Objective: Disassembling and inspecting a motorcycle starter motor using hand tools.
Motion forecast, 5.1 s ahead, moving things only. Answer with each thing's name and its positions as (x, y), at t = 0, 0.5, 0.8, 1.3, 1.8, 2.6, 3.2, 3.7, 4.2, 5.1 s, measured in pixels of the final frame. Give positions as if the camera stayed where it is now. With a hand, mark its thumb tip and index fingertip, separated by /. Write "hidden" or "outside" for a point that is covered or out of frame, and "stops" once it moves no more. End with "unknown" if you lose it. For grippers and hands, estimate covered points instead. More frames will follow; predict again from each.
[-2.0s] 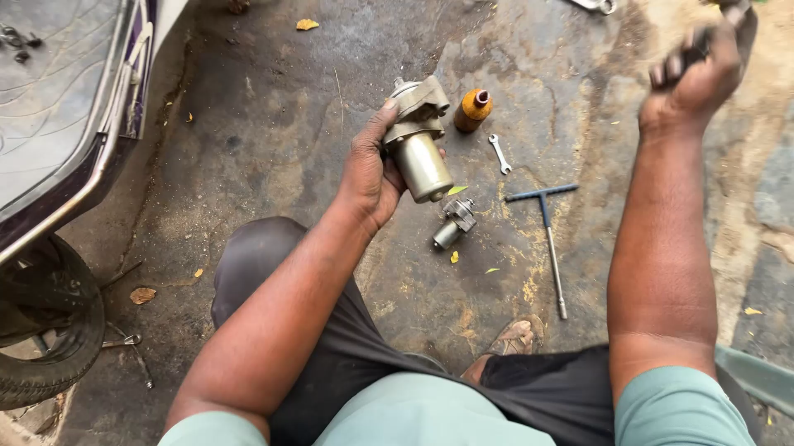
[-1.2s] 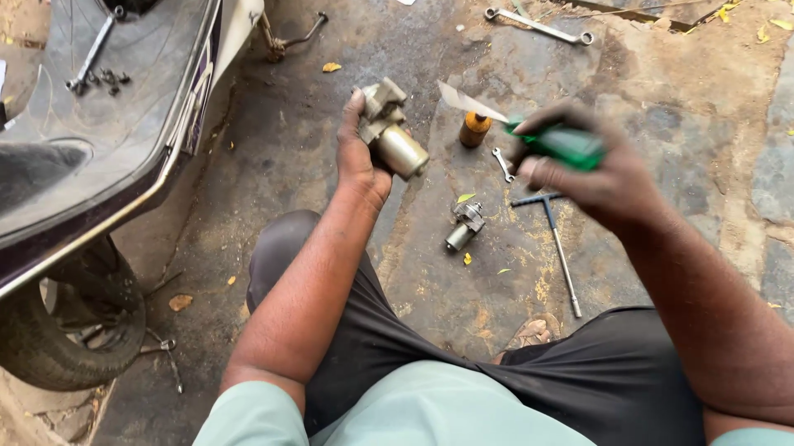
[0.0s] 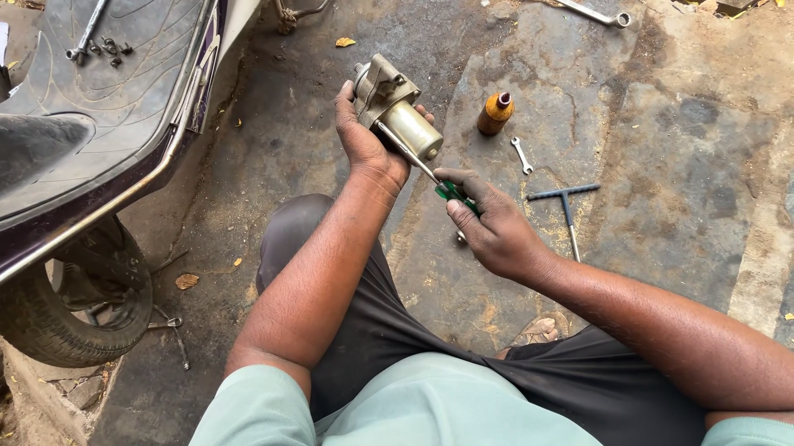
large metal starter motor: (396, 109) (394, 107) (393, 107) (399, 106) (404, 113) (418, 114) (416, 98) (415, 94) (432, 113) (502, 182)
green-handled screwdriver: (437, 182) (437, 180) (437, 181) (442, 187) (458, 170) (482, 137) (507, 123) (505, 126) (637, 118) (538, 152)
left hand: (345, 83)/(390, 78) (345, 84)/(392, 80) (344, 84)/(389, 80) (351, 83)/(395, 80) (356, 90)/(387, 88) (372, 94)/(409, 103) (417, 96)/(405, 92) (421, 95)/(399, 89) (439, 106)/(422, 96) (496, 213)/(504, 155)
right hand: (450, 206)/(438, 175) (450, 201)/(437, 170) (451, 202)/(438, 173) (458, 184)/(435, 176) (450, 185)/(452, 152) (498, 153)/(528, 121) (565, 109)/(551, 119) (543, 134)/(545, 113) (680, 73)/(676, 77) (524, 168)/(543, 159)

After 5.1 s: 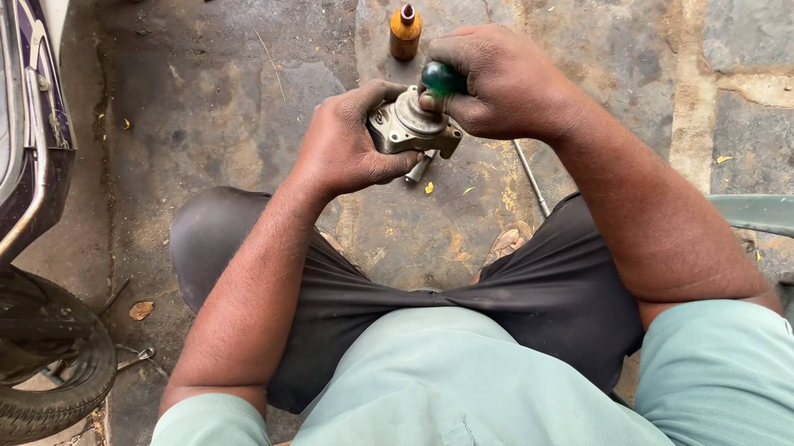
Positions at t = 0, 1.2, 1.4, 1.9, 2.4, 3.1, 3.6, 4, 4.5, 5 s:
large metal starter motor: (413, 124) (308, 59) (306, 59) (311, 62) (282, 56) (299, 55) (323, 65) (311, 59) stops
green-handled screwdriver: (439, 79) (404, 56) (401, 56) (400, 60) (392, 67) (402, 58) (411, 29) (404, 36) (399, 39) (398, 33)
left hand: (417, 160)/(407, 92) (267, 54)/(313, 52) (265, 53)/(312, 47) (268, 54)/(316, 42) (249, 61)/(261, 42) (269, 57)/(291, 43) (285, 54)/(329, 56) (272, 56)/(314, 49) stops
right hand: (430, 101)/(447, 85) (436, 73)/(460, 50) (429, 81)/(456, 59) (428, 88)/(457, 63) (417, 92)/(435, 75) (435, 69)/(430, 37) (425, 48)/outside (438, 35)/outside (442, 45)/outside (443, 36)/outside

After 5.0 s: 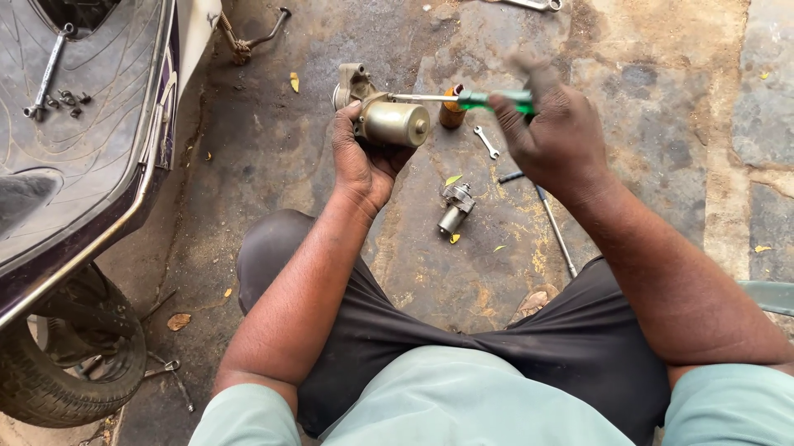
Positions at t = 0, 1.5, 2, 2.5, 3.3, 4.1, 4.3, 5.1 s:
large metal starter motor: (381, 111) (376, 105) (377, 105) (367, 107) stops
green-handled screwdriver: (462, 99) (445, 146) (449, 136) (441, 139) (432, 140) (438, 139) (439, 135) (443, 132)
left hand: (354, 105)/(386, 102) (344, 100)/(389, 103) (343, 101)/(385, 100) (337, 105)/(374, 101) stops
right hand: (498, 104)/(513, 62) (468, 151)/(485, 142) (471, 127)/(492, 127) (471, 135)/(484, 137) (460, 161)/(461, 151) (472, 133)/(476, 104) (462, 139)/(483, 87) (465, 136)/(491, 79)

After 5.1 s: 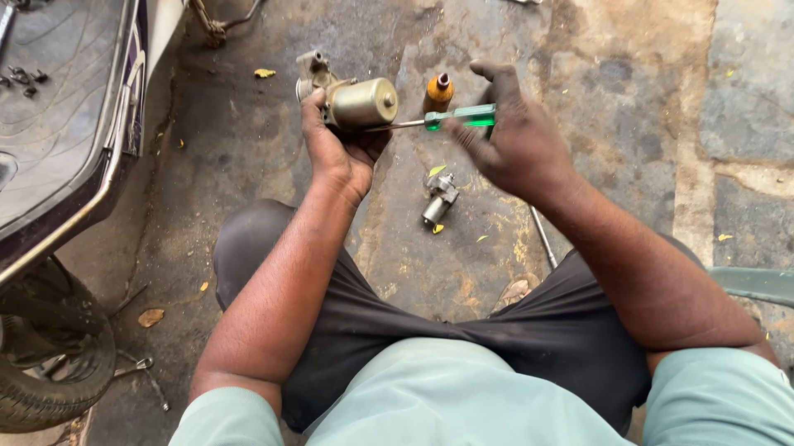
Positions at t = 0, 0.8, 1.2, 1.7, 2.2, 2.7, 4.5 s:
large metal starter motor: (347, 98) (351, 95) (353, 96) (356, 98) (356, 97) (407, 114) (387, 104)
green-handled screwdriver: (428, 121) (433, 118) (434, 122) (439, 124) (433, 122) (455, 150) (496, 81)
left hand: (318, 94)/(351, 93) (318, 91)/(353, 94) (322, 94)/(355, 94) (323, 94)/(360, 97) (322, 94)/(364, 96) (370, 104)/(419, 99) (369, 102)/(394, 97)
right hand: (450, 127)/(477, 68) (467, 124)/(481, 75) (465, 130)/(482, 61) (470, 115)/(484, 79) (455, 129)/(475, 110) (413, 165)/(425, 137) (525, 72)/(517, 76)

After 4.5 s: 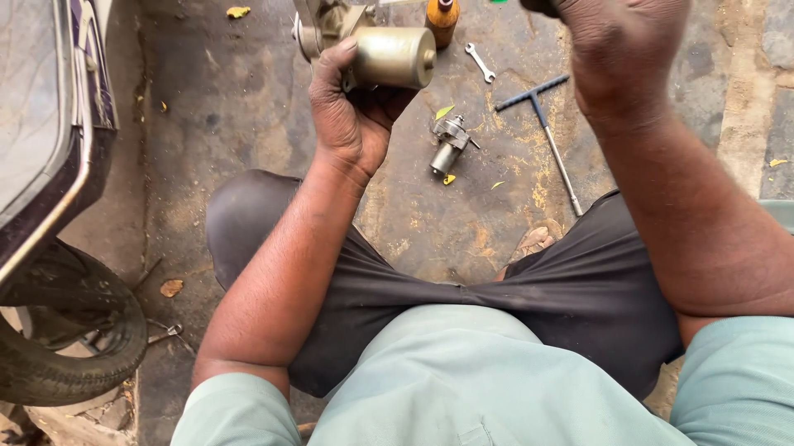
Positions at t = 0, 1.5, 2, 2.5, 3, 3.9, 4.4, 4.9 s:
large metal starter motor: (366, 47) (354, 48) (353, 49) (354, 52) (368, 54) (423, 92) stops
green-handled screwdriver: (494, 2) outside (467, 7) (468, 10) (475, 60) (461, 59) (477, 69) (472, 73)
small steel screw: hidden (358, 17) (356, 18) (358, 19) (373, 23) hidden hidden hidden
left hand: (343, 49)/(375, 37) (336, 55)/(358, 45) (336, 55)/(357, 45) (340, 57)/(358, 50) (356, 58)/(370, 52) (429, 99)/(415, 63) (431, 100)/(415, 60) (427, 97)/(409, 59)
right hand: outside outside/(530, 2) outside/(531, 18) outside/(530, 17) (503, 75)/(478, 34) (445, 74)/(441, 79) (444, 84)/(444, 85) (451, 71)/(444, 83)

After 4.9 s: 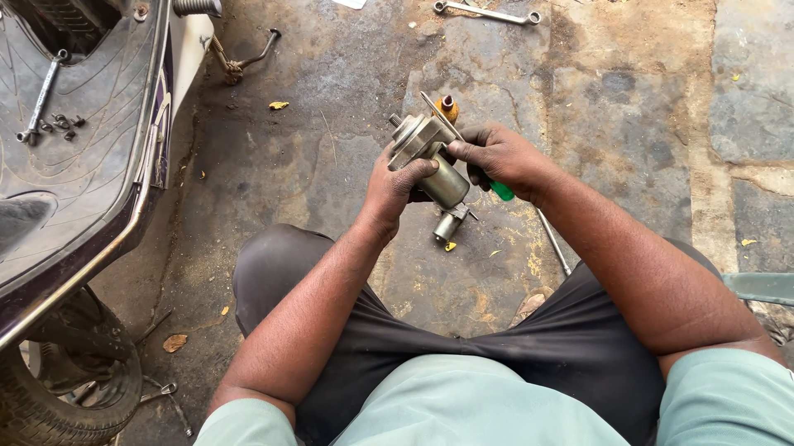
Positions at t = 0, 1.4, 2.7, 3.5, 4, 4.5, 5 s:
large metal starter motor: (428, 161) (397, 138) (371, 123) stops
green-handled screwdriver: (469, 149) (507, 196) (455, 135) (443, 139) (430, 149) (437, 141) (435, 141)
small steel screw: hidden (508, 214) (472, 212) stops
left hand: (432, 164)/(418, 136) (396, 137)/(399, 141) (360, 120)/(373, 124) stops
right hand: (452, 146)/(446, 155) (517, 214)/(515, 213) (473, 140)/(479, 128) (459, 148)/(460, 134) (447, 161)/(446, 146) (451, 151)/(454, 139) (449, 155)/(448, 143)

